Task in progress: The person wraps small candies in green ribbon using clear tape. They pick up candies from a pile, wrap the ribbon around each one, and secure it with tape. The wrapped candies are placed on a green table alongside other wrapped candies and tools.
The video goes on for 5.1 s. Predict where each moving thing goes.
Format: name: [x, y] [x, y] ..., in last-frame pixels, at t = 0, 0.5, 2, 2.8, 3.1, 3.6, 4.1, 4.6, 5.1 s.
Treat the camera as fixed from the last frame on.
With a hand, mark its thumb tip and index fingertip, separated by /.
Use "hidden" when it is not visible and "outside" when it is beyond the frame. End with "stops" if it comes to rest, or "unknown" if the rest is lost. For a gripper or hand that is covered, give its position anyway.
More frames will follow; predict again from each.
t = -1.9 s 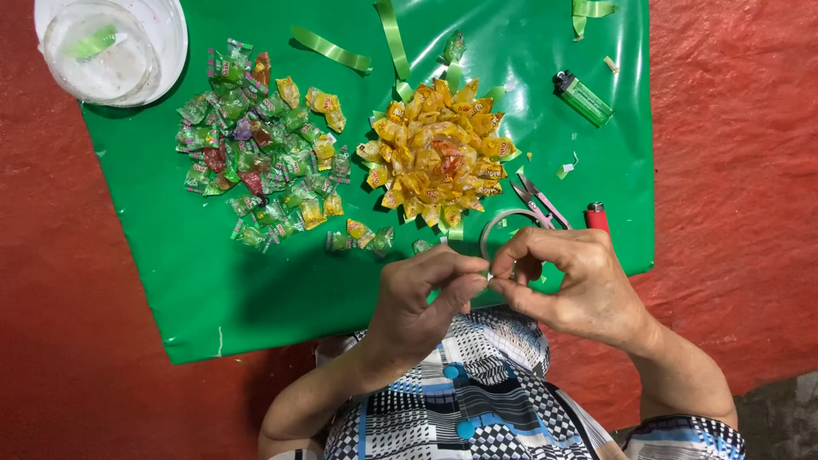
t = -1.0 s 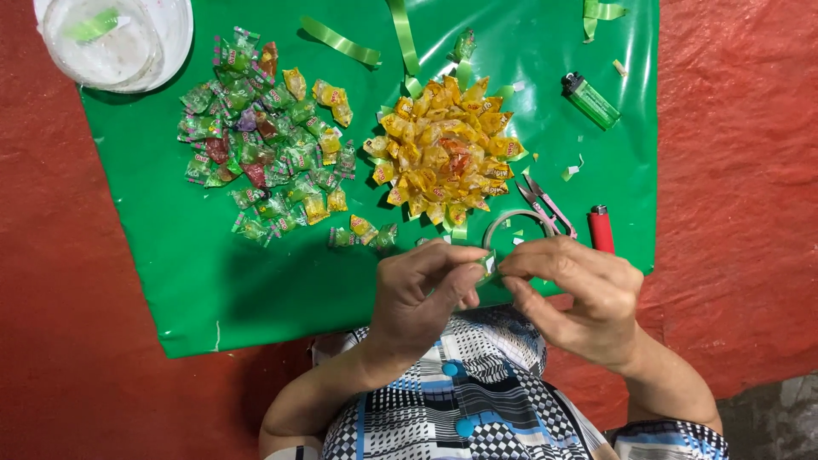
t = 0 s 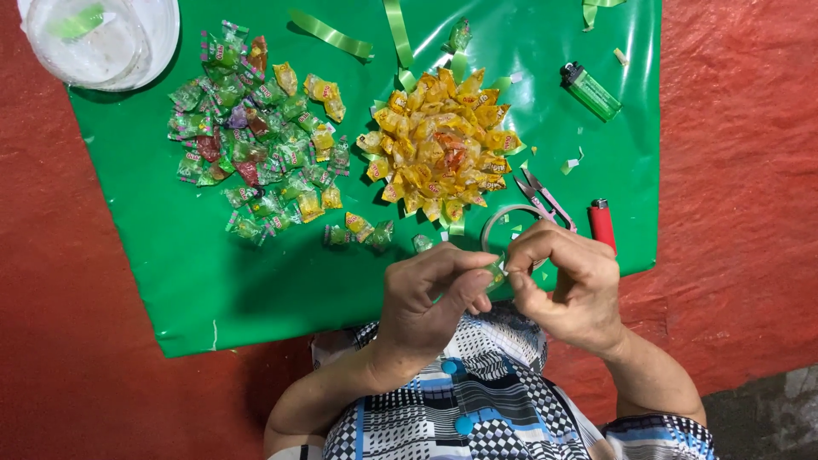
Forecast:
green wrapped candy: [493, 276] [501, 284] [496, 272] [499, 285] [503, 290] [507, 301] [514, 299] [487, 269] [497, 281]
left hand: [484, 272]/[493, 259] [484, 278]/[500, 265] [491, 280]/[493, 270] [495, 287]/[493, 284] [496, 283]/[495, 290] [504, 288]/[499, 296] [520, 303]/[504, 305] [481, 247]/[482, 263] [498, 260]/[497, 278]
right hand: [507, 264]/[513, 278] [520, 280]/[520, 279] [560, 216]/[552, 206] [510, 290]/[513, 273] [510, 295]/[514, 277] [513, 308]/[516, 294] [522, 318]/[517, 302] [496, 285]/[507, 255] [488, 287]/[509, 269]

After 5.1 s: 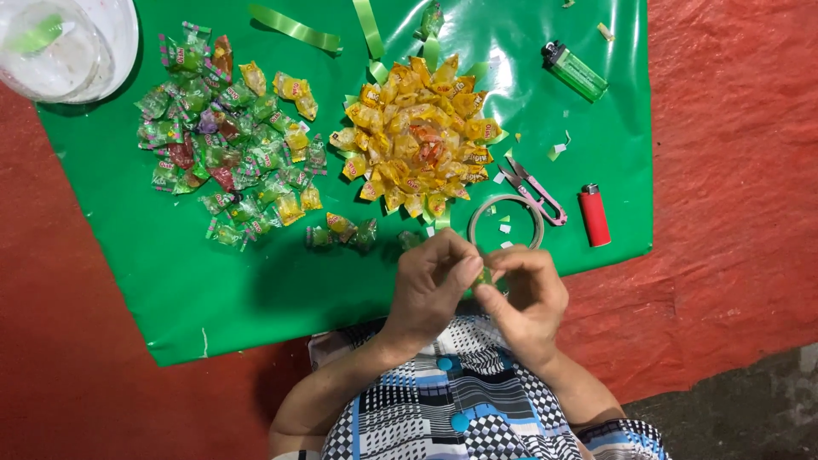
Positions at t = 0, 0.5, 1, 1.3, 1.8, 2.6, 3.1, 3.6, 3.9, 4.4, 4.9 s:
green wrapped candy: [481, 277] [483, 273] [482, 281] [480, 286] [481, 285] [490, 288] [488, 299] [470, 276] [483, 275] [478, 296] [438, 300]
left hand: [479, 256]/[480, 274] [467, 250]/[491, 261] [477, 272]/[481, 268] [474, 267]/[480, 267] [477, 275]/[480, 271] [479, 282]/[485, 280] [487, 285]/[486, 284] [457, 256]/[464, 266] [451, 259]/[478, 265] [473, 277]/[472, 288] [412, 303]/[422, 303]
right hand: [473, 283]/[494, 264] [497, 269]/[499, 262] [492, 269]/[493, 270] [487, 271]/[491, 272] [482, 271]/[487, 273] [492, 271]/[498, 277] [486, 283]/[496, 288] [501, 271]/[500, 251] [480, 285]/[488, 275] [463, 315]/[479, 285] [448, 301]/[469, 310]

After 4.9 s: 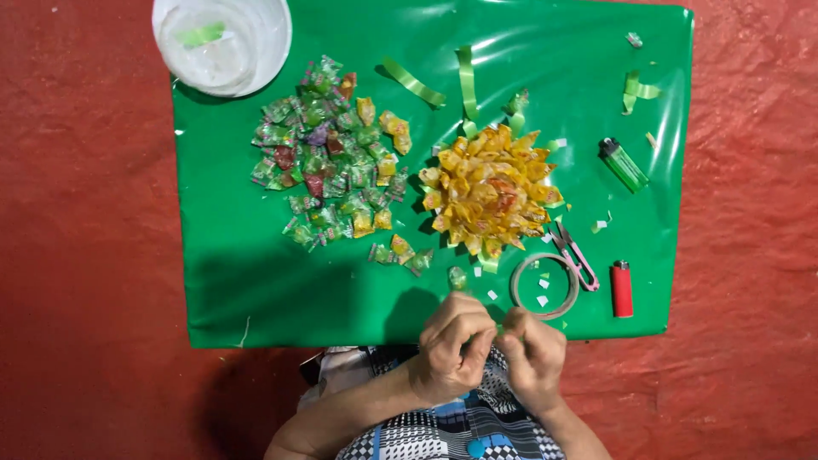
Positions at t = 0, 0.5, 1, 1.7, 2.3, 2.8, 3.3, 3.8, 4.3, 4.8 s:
green wrapped candy: [498, 332] [454, 313] [448, 315] [507, 286] [483, 325] [450, 317] [437, 316] [430, 320] [438, 329] [440, 330]
left hand: [488, 327]/[491, 330] [440, 302]/[438, 312] [440, 304]/[442, 308] [487, 274]/[500, 285] [474, 320]/[471, 321] [442, 307]/[442, 308] [428, 306]/[421, 315] [420, 307]/[417, 319] [431, 321]/[423, 326] [439, 322]/[428, 331]
right hand: [504, 336]/[513, 350] [447, 320]/[463, 331] [435, 323]/[460, 328] [520, 297]/[504, 315] [485, 334]/[489, 348] [449, 323]/[457, 333] [432, 322]/[444, 336] [441, 335]/[443, 340] [439, 336]/[448, 345] [440, 336]/[453, 346]

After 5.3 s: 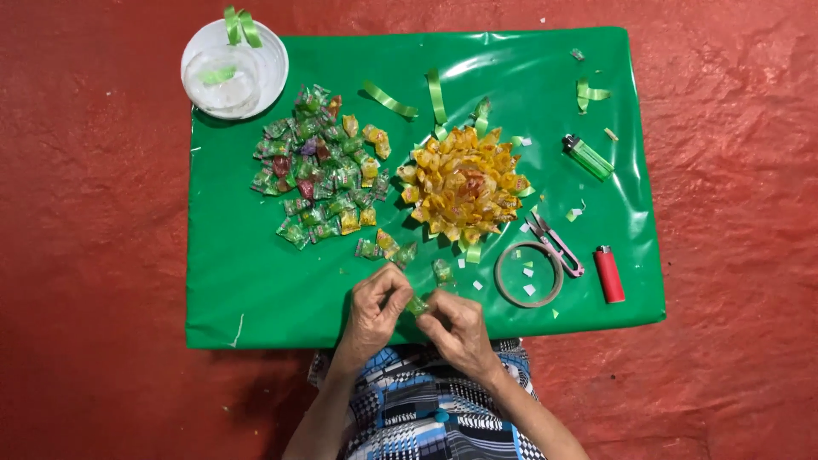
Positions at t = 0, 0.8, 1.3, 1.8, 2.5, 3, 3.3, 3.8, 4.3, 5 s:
green wrapped candy: [417, 305] [434, 315] [459, 328] [427, 304] [449, 305] [463, 321] [463, 320] [464, 339] [465, 333] [469, 333]
left hand: [413, 286]/[402, 302] [425, 306]/[417, 319] [451, 311]/[445, 325] [408, 291]/[413, 304] [427, 282]/[428, 290] [438, 298]/[422, 317] [440, 302]/[422, 318] [445, 318]/[434, 332] [446, 319]/[438, 333] [447, 319]/[432, 339]
right hand: [418, 313]/[433, 326] [434, 315]/[437, 327] [464, 316]/[460, 341] [453, 301]/[457, 318] [446, 301]/[448, 307] [457, 321]/[463, 325] [458, 318]/[464, 333] [452, 335]/[455, 344] [462, 328]/[457, 336] [465, 334]/[462, 332]

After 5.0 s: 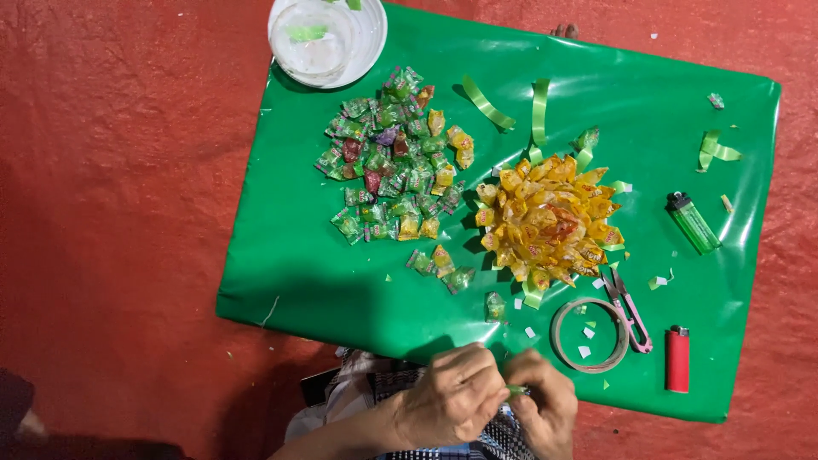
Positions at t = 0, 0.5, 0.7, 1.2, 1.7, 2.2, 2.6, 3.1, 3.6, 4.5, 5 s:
green wrapped candy: [516, 391] [488, 356] [502, 346] [444, 279] [458, 252] stops
green wrapped candy: hidden hidden hidden hidden [389, 243] [377, 230] [469, 291] [514, 323] [498, 293] [561, 346] [550, 357]
green wrapped candy: hidden hidden hidden hidden [392, 222] [390, 218] [467, 265] [526, 334] [581, 340] [579, 358] hidden
left hand: [505, 382]/[482, 397] [483, 369]/[478, 350] [401, 269]/[396, 248] [387, 248]/[390, 231] [353, 210]/[363, 209] [394, 239]/[374, 230] [465, 299]/[458, 284] [505, 307]/[517, 287] [482, 301]/[475, 310] [549, 357]/[553, 331] [540, 365]/[548, 348]
right hand: [518, 400]/[509, 388] [497, 357]/[495, 362] [507, 346]/[504, 348] [446, 286]/[451, 278] [453, 296]/[455, 279] [525, 343]/[522, 332] [499, 326]/[497, 299] [525, 343]/[520, 330] [587, 339]/[585, 331] [547, 355]/[555, 350] [548, 361]/[545, 355]

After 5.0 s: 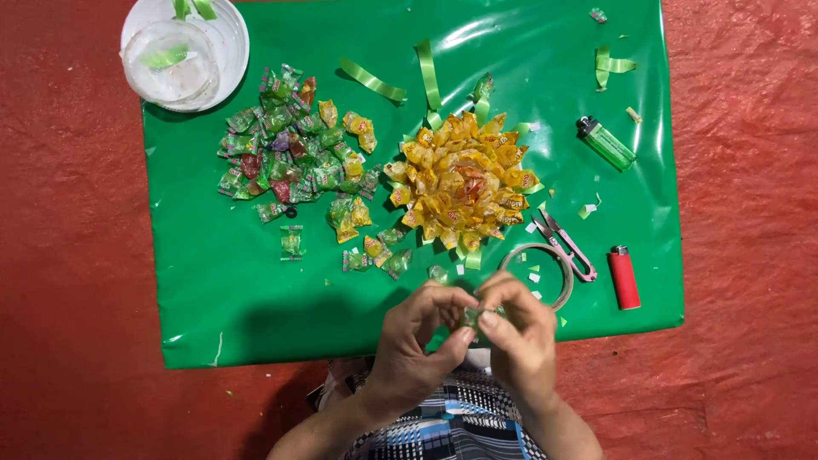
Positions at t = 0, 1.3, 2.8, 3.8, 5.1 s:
left hand: [473, 329]/[474, 310] [459, 314]/[453, 329] [452, 288]/[450, 308] [463, 302]/[481, 303] [467, 299]/[470, 310]
right hand: [483, 321]/[482, 316] [514, 298]/[495, 286] [526, 300]/[485, 305] [497, 321]/[496, 313] [481, 338]/[483, 332]

